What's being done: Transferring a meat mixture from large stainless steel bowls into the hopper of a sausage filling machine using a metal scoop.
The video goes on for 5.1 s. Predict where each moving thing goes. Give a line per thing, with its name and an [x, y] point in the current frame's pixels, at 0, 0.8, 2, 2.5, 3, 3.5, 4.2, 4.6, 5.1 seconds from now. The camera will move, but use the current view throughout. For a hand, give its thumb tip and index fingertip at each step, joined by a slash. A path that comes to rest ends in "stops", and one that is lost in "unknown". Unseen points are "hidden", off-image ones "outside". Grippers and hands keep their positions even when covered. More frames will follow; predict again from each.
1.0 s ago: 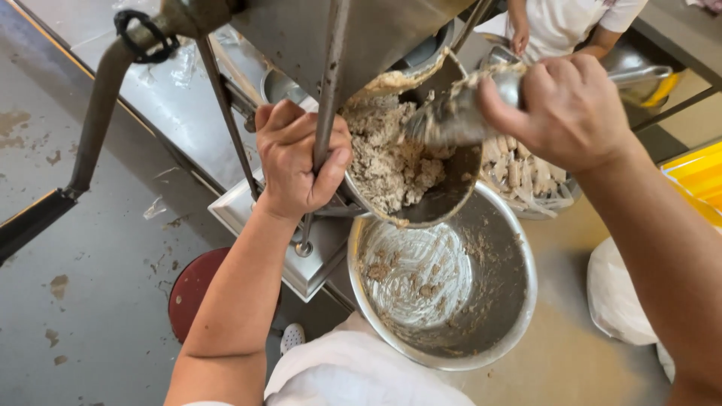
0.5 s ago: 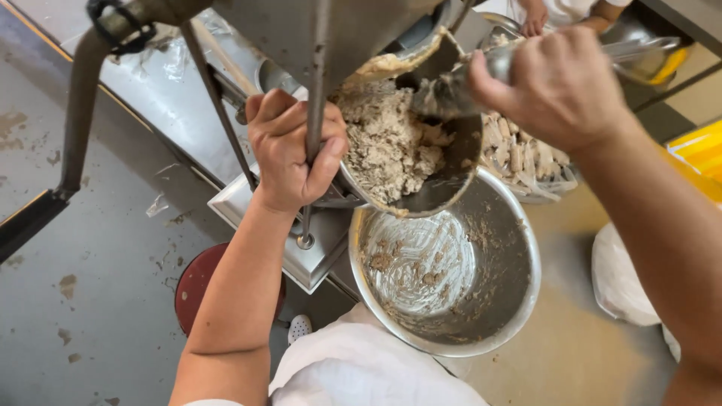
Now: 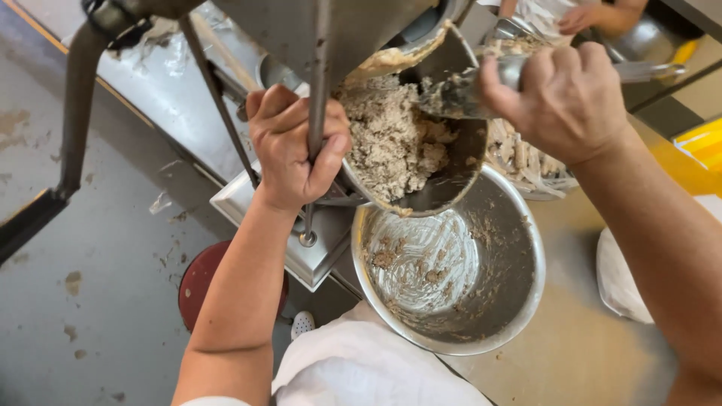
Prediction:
left hand: [336, 128]/[341, 146] [336, 130]/[341, 144] [338, 131]/[343, 146] [337, 132]/[345, 150] [339, 128]/[346, 154] [347, 139]/[348, 155] [330, 136]/[340, 145] [328, 130]/[330, 150] [310, 137]/[311, 151]
right hand: [502, 67]/[489, 54] [512, 78]/[536, 47] [516, 70]/[474, 68] [504, 57]/[482, 47] [547, 107]/[555, 40] [516, 151]/[532, 109] [517, 231]/[498, 206] [508, 283]/[502, 274] [492, 308]/[476, 284]

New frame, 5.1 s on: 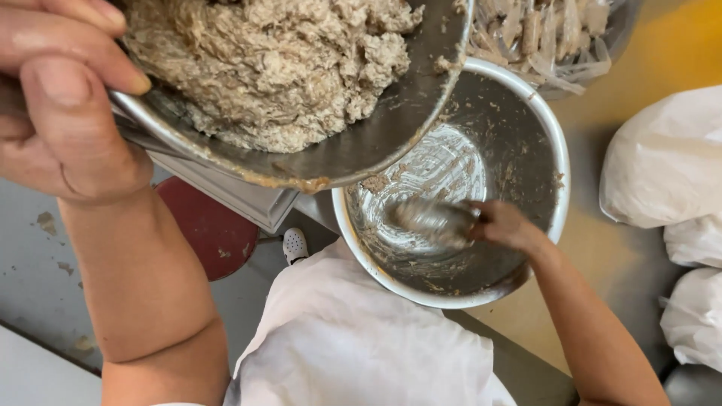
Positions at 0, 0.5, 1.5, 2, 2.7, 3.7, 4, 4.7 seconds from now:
left hand: [49, 70]/[128, 83] [38, 86]/[111, 97] [32, 65]/[123, 92] [45, 52]/[133, 84] [73, 52]/[161, 93] [72, 36]/[168, 82] [61, 38]/[159, 88] [60, 50]/[104, 91]
right hand: [474, 234]/[458, 207] [434, 251]/[425, 229] [421, 228]/[408, 193] [414, 221]/[410, 196] [534, 203]/[524, 141] [550, 149]/[556, 96] [476, 142]/[470, 110] [441, 242]/[415, 212]

